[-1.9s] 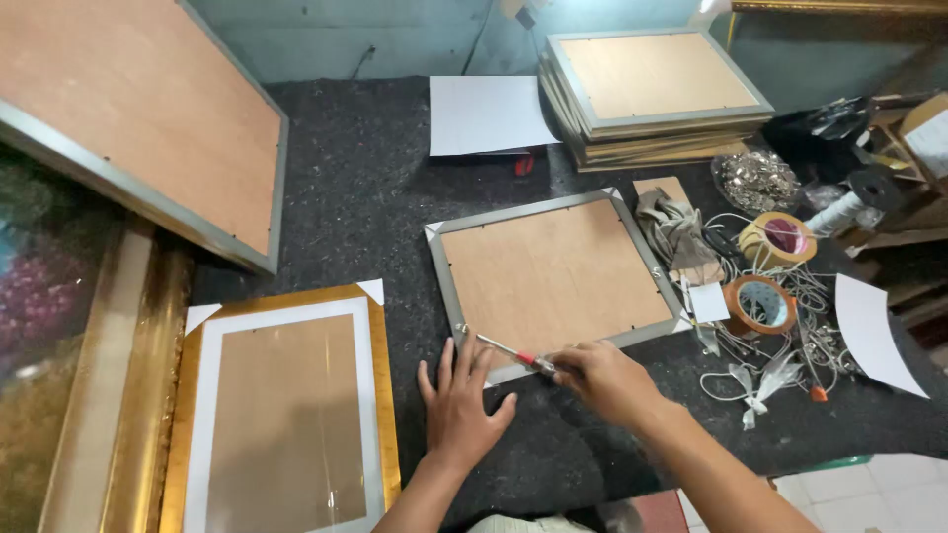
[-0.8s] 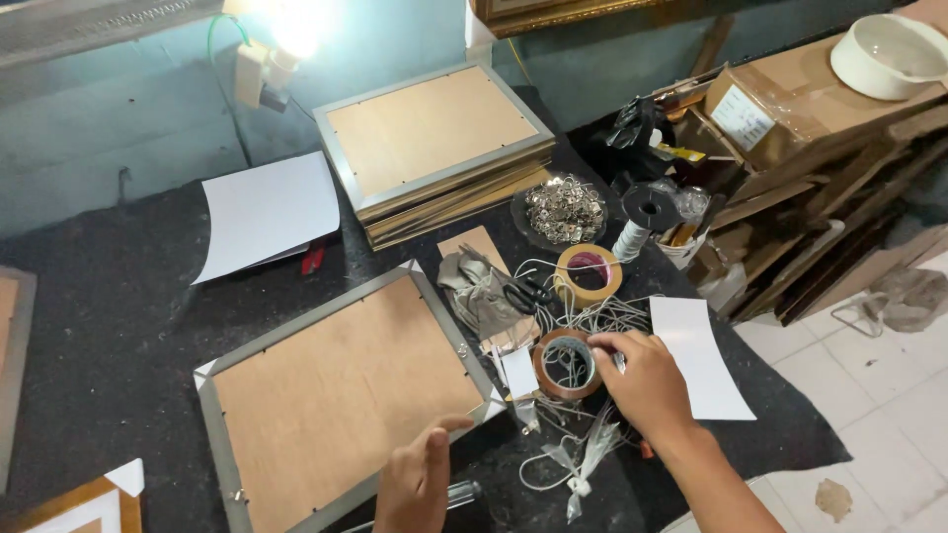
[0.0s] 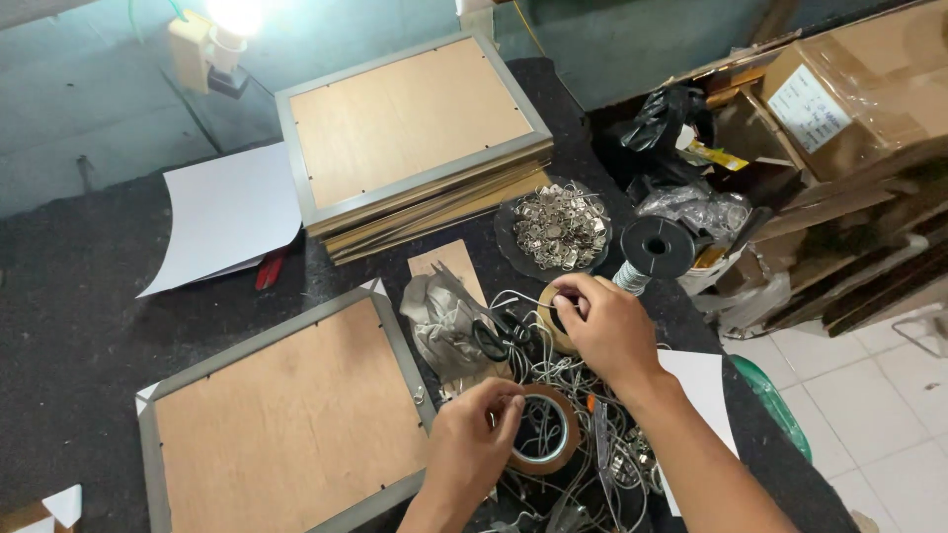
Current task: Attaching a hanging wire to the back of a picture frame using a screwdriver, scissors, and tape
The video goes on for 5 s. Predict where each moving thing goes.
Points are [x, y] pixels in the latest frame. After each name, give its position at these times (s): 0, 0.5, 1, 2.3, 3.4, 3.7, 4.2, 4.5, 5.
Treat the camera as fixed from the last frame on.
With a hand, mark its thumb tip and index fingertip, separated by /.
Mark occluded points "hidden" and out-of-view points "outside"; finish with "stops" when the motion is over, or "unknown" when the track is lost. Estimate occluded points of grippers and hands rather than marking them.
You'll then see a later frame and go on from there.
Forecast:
short piece of white cord: [544, 305] [574, 334] [484, 358] [448, 374] [517, 346] [378, 374] [291, 463] outside outside
left hand: [520, 400]/[523, 394] [561, 343]/[551, 342] [438, 305]/[492, 308] [449, 340]/[457, 334] [418, 261]/[492, 289] [145, 356]/[172, 350] outside/[17, 484] outside outside
right hand: [561, 298]/[553, 291] [591, 343]/[586, 333] [499, 379]/[483, 367] [670, 370]/[645, 360] [580, 387]/[550, 383] [599, 384]/[583, 404] [653, 386]/[650, 407] [465, 442]/[455, 444] [244, 513]/[239, 493]

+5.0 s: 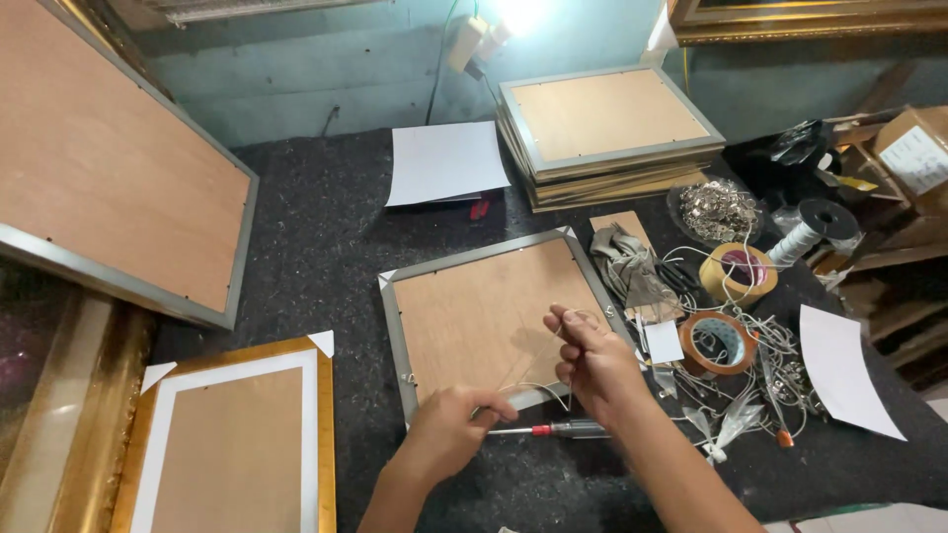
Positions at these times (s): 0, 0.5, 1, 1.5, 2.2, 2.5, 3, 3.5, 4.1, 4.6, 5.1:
short piece of white cord: [530, 363] [547, 339] [497, 326] [489, 318] [510, 339] [532, 331] [511, 354] [516, 367] [515, 365] [466, 375] [605, 313]
left hand: [492, 412]/[515, 422] [510, 401]/[522, 397] [486, 304]/[491, 321] [376, 338]/[374, 344] [400, 370]/[395, 367] [437, 357]/[432, 355] [404, 374]/[397, 367] [410, 390]/[408, 376] [407, 385]/[409, 374] [395, 367]/[405, 367] [480, 309]/[483, 321]
right hand: [567, 317]/[555, 309] [584, 284]/[590, 252] [511, 341]/[508, 285] [607, 299]/[598, 287] [626, 310]/[616, 291] [458, 350]/[441, 326] [424, 362]/[426, 363] [421, 354]/[430, 356] [417, 353]/[426, 354] [463, 372]/[461, 381] [743, 302]/[740, 306]

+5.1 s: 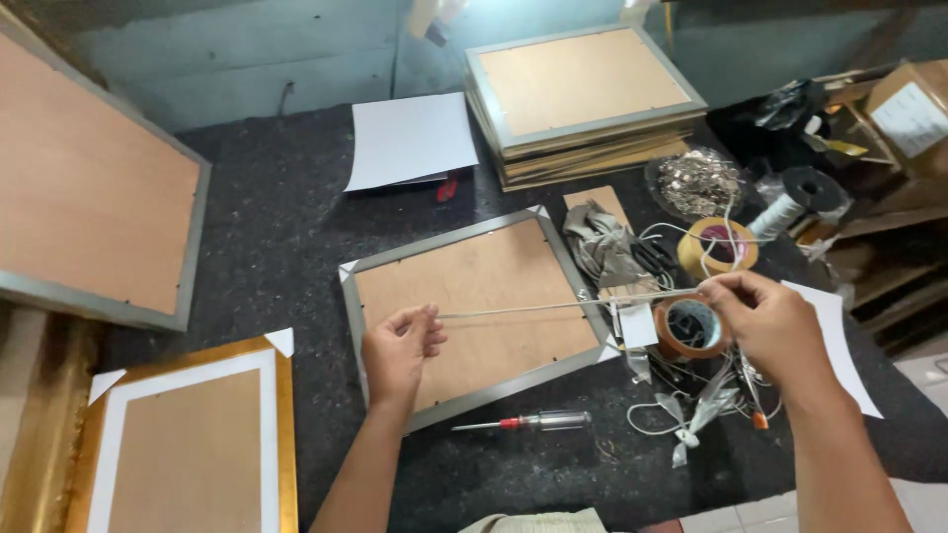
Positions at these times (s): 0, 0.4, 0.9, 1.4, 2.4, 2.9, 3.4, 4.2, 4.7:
short piece of white cord: [563, 305] [759, 250] hidden hidden hidden hidden hidden hidden hidden
long doubled white hanging cord: hidden hidden [770, 329] [723, 264] [541, 300] [464, 320] [437, 335] [418, 365] [416, 372]
left hand: [432, 305]/[437, 316] [716, 285]/[687, 213] [639, 402]/[644, 404] [658, 232]/[649, 229] [386, 286]/[376, 292] [397, 376]/[384, 360] [417, 359]/[417, 351] [410, 353]/[412, 327] [413, 355]/[408, 364]
right hand: [708, 288]/[707, 291] [819, 257]/[821, 228] [786, 323]/[768, 314] [774, 283]/[752, 292] [830, 226]/[818, 252] [559, 318]/[537, 310] [466, 354]/[465, 295] [426, 355]/[429, 342] [420, 369]/[419, 354]

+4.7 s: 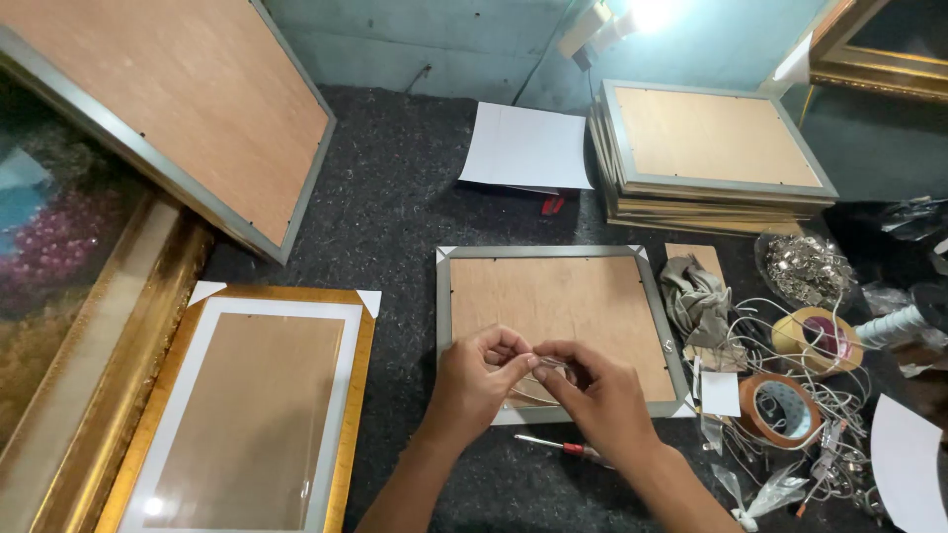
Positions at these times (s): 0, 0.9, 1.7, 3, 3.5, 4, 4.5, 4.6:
long doubled white hanging cord: [533, 373] [524, 376] [542, 382] [545, 386] [544, 381] [469, 362] [555, 375] [556, 377]
left hand: [537, 356]/[531, 363] [448, 377]/[446, 359] [446, 359]/[442, 364] [437, 370]/[441, 346] [431, 352]/[434, 351] [370, 312]/[382, 308] [530, 348]/[520, 336] [536, 354]/[525, 342]
right hand: [537, 371]/[536, 356] [550, 333]/[550, 343] [459, 355]/[459, 355] [448, 366]/[453, 363] [444, 372]/[449, 364] [527, 363]/[524, 366] [587, 367]/[584, 360] [595, 360]/[598, 368]

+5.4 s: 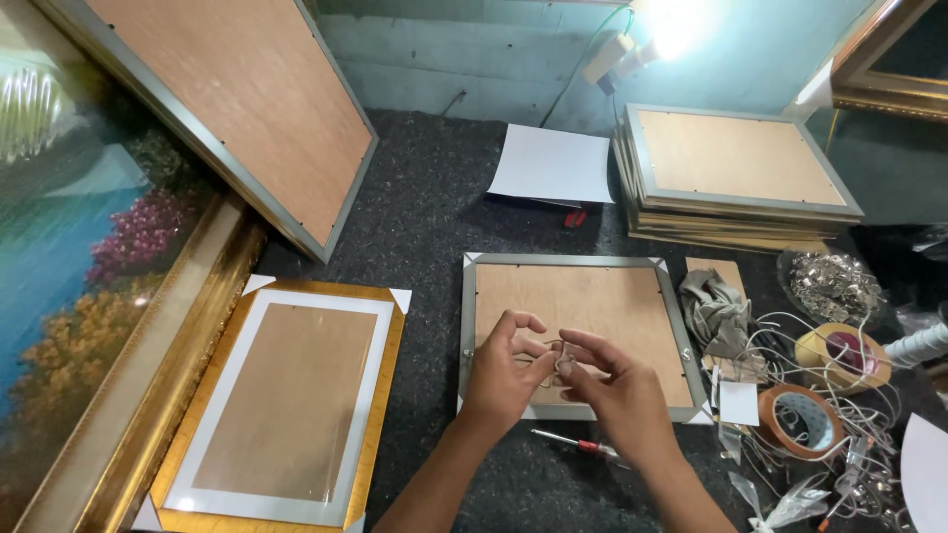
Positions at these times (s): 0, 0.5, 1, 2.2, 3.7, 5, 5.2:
long doubled white hanging cord: [561, 360] [578, 309] [639, 305] [613, 367] [601, 375] [611, 374] [611, 374]
left hand: [560, 354]/[542, 336] [469, 329]/[478, 296] [497, 380]/[487, 330] [768, 342]/[755, 356] [703, 356]/[698, 349] [698, 346]/[697, 335] [700, 347]/[700, 346]
right hand: [561, 366]/[558, 336] [653, 280]/[673, 262] [863, 218]/[916, 232] [764, 338]/[779, 340] [711, 356]/[706, 345] [784, 353]/[768, 351] [788, 352]/[774, 349]

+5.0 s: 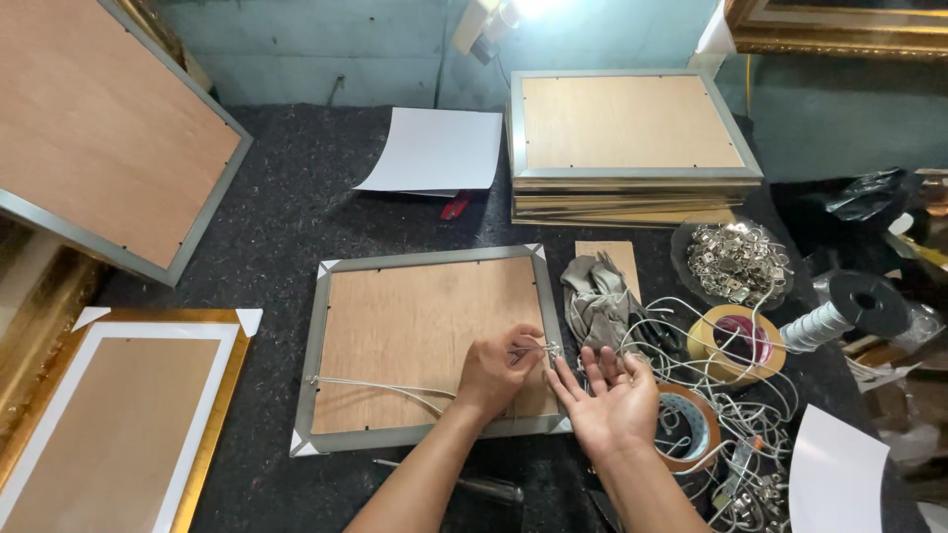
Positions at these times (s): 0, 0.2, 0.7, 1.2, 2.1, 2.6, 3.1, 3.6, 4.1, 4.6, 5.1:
left hand: [541, 352]/[541, 339] [543, 353]/[545, 351] [540, 355]/[544, 352] [540, 358]/[544, 348] [540, 357]/[544, 346] [541, 358]/[540, 350] [538, 357]/[543, 347] [541, 363]/[536, 358] [539, 354]/[532, 357] [543, 357]/[545, 353] [542, 358]/[546, 355]
right hand: [624, 356]/[609, 355] [629, 355]/[615, 353] [629, 354]/[614, 350] [653, 345]/[639, 338] [647, 346]/[629, 341] [644, 347]/[628, 339] [633, 352]/[618, 348] [618, 322]/[604, 322] [583, 337]/[573, 341] [553, 364]/[550, 355] [549, 367]/[549, 354]

